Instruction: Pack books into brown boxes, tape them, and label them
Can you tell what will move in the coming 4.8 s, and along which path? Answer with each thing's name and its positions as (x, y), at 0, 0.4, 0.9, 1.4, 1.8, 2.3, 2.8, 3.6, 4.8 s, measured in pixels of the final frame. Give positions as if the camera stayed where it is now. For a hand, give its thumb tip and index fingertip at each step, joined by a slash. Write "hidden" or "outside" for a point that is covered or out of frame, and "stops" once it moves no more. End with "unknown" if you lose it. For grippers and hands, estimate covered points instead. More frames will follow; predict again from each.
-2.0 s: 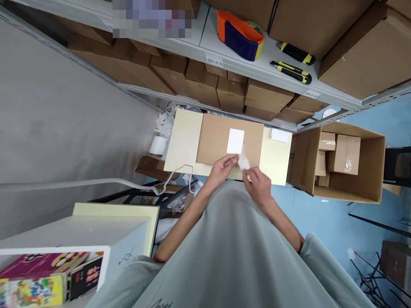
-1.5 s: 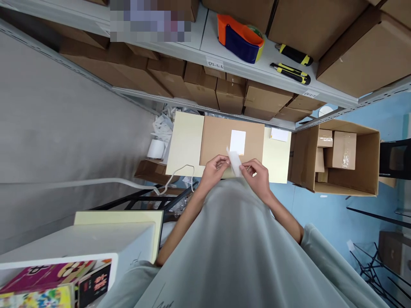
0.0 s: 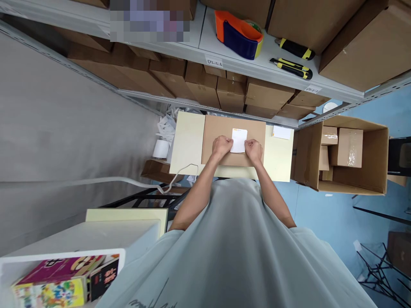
left hand: (231, 141)/(232, 147) (232, 141)/(232, 147) (231, 142)/(231, 144) (233, 152)/(232, 140) (238, 142)/(236, 131) (234, 154)/(232, 141) (237, 145)/(234, 132) (230, 147)/(230, 137) (235, 146)/(235, 136)
right hand: (247, 142)/(245, 144) (247, 142)/(245, 145) (247, 144)/(246, 147) (244, 152)/(244, 142) (242, 141)/(244, 131) (241, 154)/(244, 143) (242, 143)/(247, 133) (244, 148)/(244, 137) (243, 141)/(247, 131)

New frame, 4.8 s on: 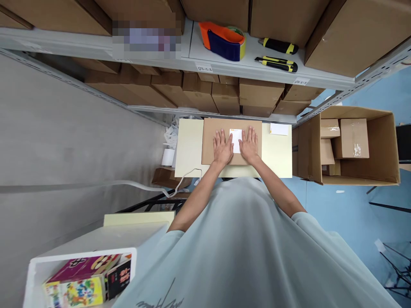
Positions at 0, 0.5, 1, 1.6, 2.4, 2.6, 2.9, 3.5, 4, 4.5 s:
white adhesive label: (236, 140) (236, 141) (240, 129) hidden hidden hidden hidden hidden hidden (377, 146)
flat taped brown cardboard box: (232, 142) (232, 142) (234, 141) (238, 144) (242, 168) (255, 185) (282, 201) (354, 218) outside (373, 161)
left hand: (232, 144)/(232, 135) (212, 159)/(197, 154) (205, 148)/(204, 148) (210, 140)/(208, 141) (222, 159)/(217, 149) (240, 175)/(236, 158) (278, 211)/(275, 184) (355, 226)/(358, 202) (395, 202)/(401, 181) (354, 162)/(342, 154)
right hand: (240, 139)/(244, 130) (256, 162)/(267, 151) (264, 153)/(265, 144) (270, 139)/(266, 141) (273, 179)/(276, 174) (285, 207)/(287, 198) (312, 224)/(307, 212) (381, 244)/(376, 231) outside (405, 174)/(405, 170)

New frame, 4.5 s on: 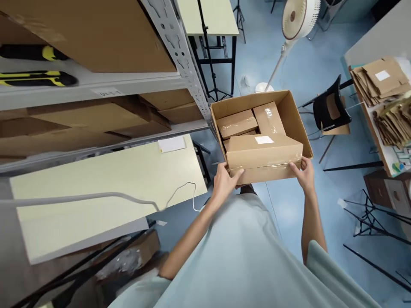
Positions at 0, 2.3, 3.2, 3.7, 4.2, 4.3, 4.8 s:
white adhesive label: (264, 139) (248, 143) stops
flat taped brown cardboard box: (264, 157) (247, 146) stops
left hand: (238, 169)/(229, 162) (241, 165)/(234, 164) (145, 228)/(147, 217) (49, 306)/(53, 291) outside outside outside
right hand: (291, 163)/(297, 155) (264, 146)/(265, 149) (179, 205)/(182, 196) (110, 245)/(122, 225) (123, 219)/(123, 205) (121, 215)/(121, 201) (122, 200)/(128, 197)

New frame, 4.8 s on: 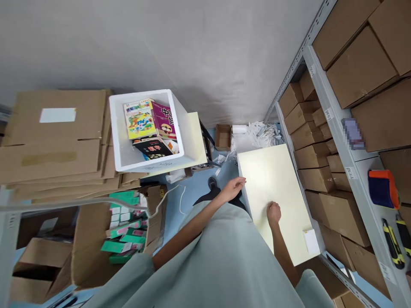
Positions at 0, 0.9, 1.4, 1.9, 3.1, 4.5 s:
purple cartoon-cover book: (163, 121) (163, 121) (161, 120) (146, 114) (286, 202) (295, 211)
left hand: (246, 183)/(246, 181) (149, 146)/(150, 139) (157, 131)/(161, 136) (98, 122)/(122, 131) (281, 192)/(277, 191) (290, 196)/(293, 187)
right hand: (271, 205)/(270, 205) (175, 143)/(176, 138) (161, 142)/(161, 133) (150, 124)/(163, 124) (298, 222)/(292, 210) (303, 218)/(298, 213)

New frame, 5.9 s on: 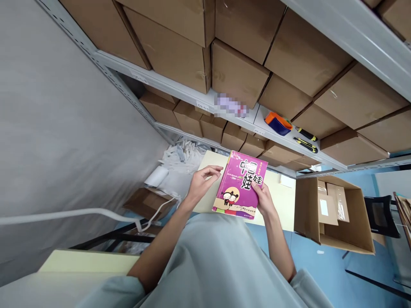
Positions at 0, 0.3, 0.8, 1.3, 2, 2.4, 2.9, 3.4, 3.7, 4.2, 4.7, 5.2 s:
purple cartoon-cover book: (241, 185) (246, 184) (239, 194) (242, 198) (244, 202) (240, 199) (241, 190) (239, 195) (243, 186) (243, 199) (247, 208) (241, 201)
left hand: (221, 174)/(219, 177) (227, 177)/(228, 173) (225, 186)/(223, 187) (225, 194)/(229, 188) (224, 187)/(230, 191) (235, 205)/(237, 200) (232, 202)/(229, 184) (231, 203)/(234, 197) (236, 199)/(238, 193) (232, 197)/(231, 190) (228, 202)/(230, 197) (226, 201)/(228, 184)
right hand: (251, 182)/(247, 181) (255, 185)/(251, 182) (247, 202)/(247, 193) (256, 191)/(250, 189) (262, 195)/(251, 196) (252, 200)/(252, 190) (244, 197)/(244, 191) (249, 200)/(248, 191) (238, 202)/(241, 187) (255, 200)/(250, 194) (254, 214)/(251, 203) (257, 207)/(258, 188)

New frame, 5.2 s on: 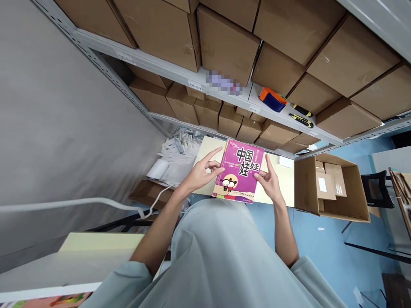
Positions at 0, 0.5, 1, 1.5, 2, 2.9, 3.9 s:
purple cartoon-cover book: (239, 170) (240, 166) (235, 171) (218, 159) (210, 153) stops
translucent white foam sheet: hidden hidden hidden (229, 181) (229, 181) (224, 183) (249, 180)
left hand: (225, 169)/(226, 157) (224, 167)/(225, 167) (216, 159)/(222, 167) (209, 163)/(207, 162) (203, 157)/(201, 155) (190, 178)/(190, 177) (220, 177)/(221, 178)
right hand: (255, 173)/(255, 159) (253, 174)/(248, 174) (251, 167)/(243, 173) (226, 162)/(226, 157) (216, 154)/(215, 151) (259, 185)/(258, 186) (287, 186)/(288, 184)

